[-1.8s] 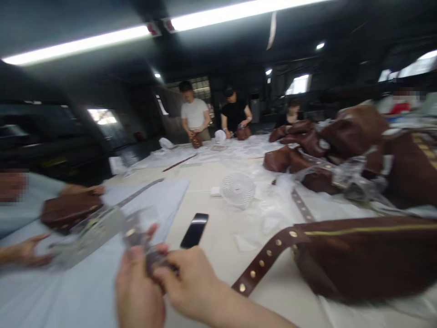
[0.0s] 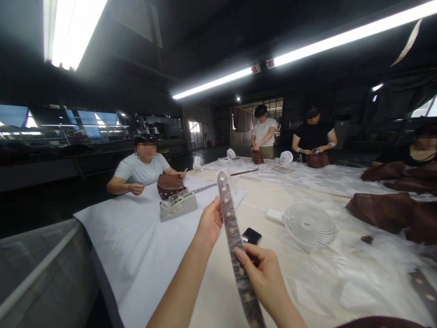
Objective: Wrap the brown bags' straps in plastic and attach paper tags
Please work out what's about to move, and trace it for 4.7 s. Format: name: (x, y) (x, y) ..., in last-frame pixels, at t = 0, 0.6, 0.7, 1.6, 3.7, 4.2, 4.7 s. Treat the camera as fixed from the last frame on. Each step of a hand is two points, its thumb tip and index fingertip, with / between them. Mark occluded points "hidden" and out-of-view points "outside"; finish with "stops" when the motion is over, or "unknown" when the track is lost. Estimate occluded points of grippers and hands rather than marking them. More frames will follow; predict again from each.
brown bag with studded strap: (379, 323) (380, 320) (376, 319) (377, 326) outside hidden (328, 159)
left hand: (220, 196)/(227, 200) (236, 205)/(242, 208) (247, 221)/(255, 224) (241, 207)/(248, 209) unknown
right hand: (236, 251)/(235, 265) (241, 246)/(240, 258) (248, 241)/(246, 248) (249, 239)/(249, 250) unknown

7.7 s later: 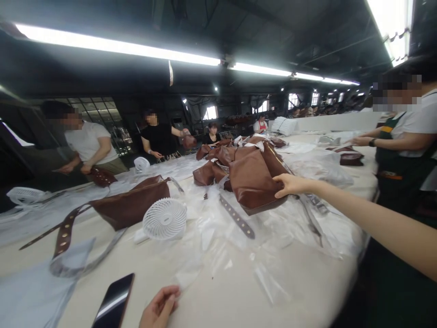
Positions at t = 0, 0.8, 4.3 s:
brown bag with studded strap: (253, 180) (232, 181) (153, 140)
left hand: (179, 292)/(178, 289) (182, 294)/(183, 292) (195, 213)/(201, 223)
right hand: (275, 198)/(271, 191) (228, 211)/(238, 200) (222, 181)/(228, 182)

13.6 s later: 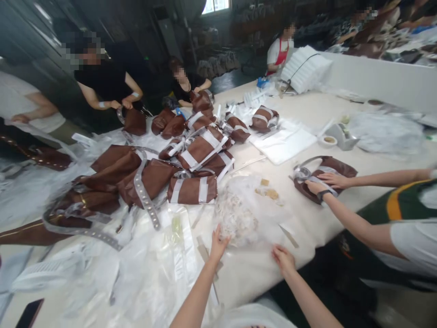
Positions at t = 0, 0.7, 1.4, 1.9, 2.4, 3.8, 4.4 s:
clear plastic bag of tag strings: (235, 221) (243, 198) stops
brown bag with white wrapping bands: (193, 190) (189, 190) (199, 293) (206, 289) (199, 283) stops
right hand: (270, 244)/(275, 245) (265, 235)/(268, 234) (243, 245)/(240, 241) (227, 271)/(233, 257) (222, 275)/(228, 256) (222, 271)/(226, 253) (219, 257)/(219, 253)

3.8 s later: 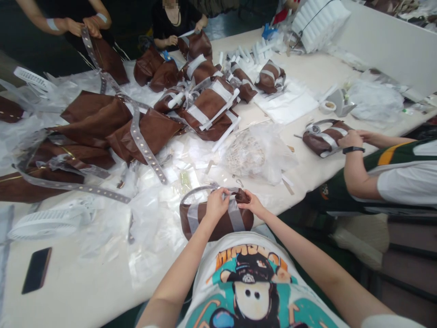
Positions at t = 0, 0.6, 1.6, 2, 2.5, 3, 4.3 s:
left hand: (228, 198)/(230, 196) (227, 196)/(227, 193) (233, 190)/(228, 189) (236, 196)/(234, 196) (235, 197)/(232, 191) (233, 198)/(236, 194) (214, 205)/(216, 206)
right hand: (237, 205)/(238, 194) (233, 197)/(231, 196) (234, 197)/(235, 196) (242, 195)/(240, 192) (237, 196)/(238, 195) (237, 197)/(238, 190) (264, 154)/(262, 152)

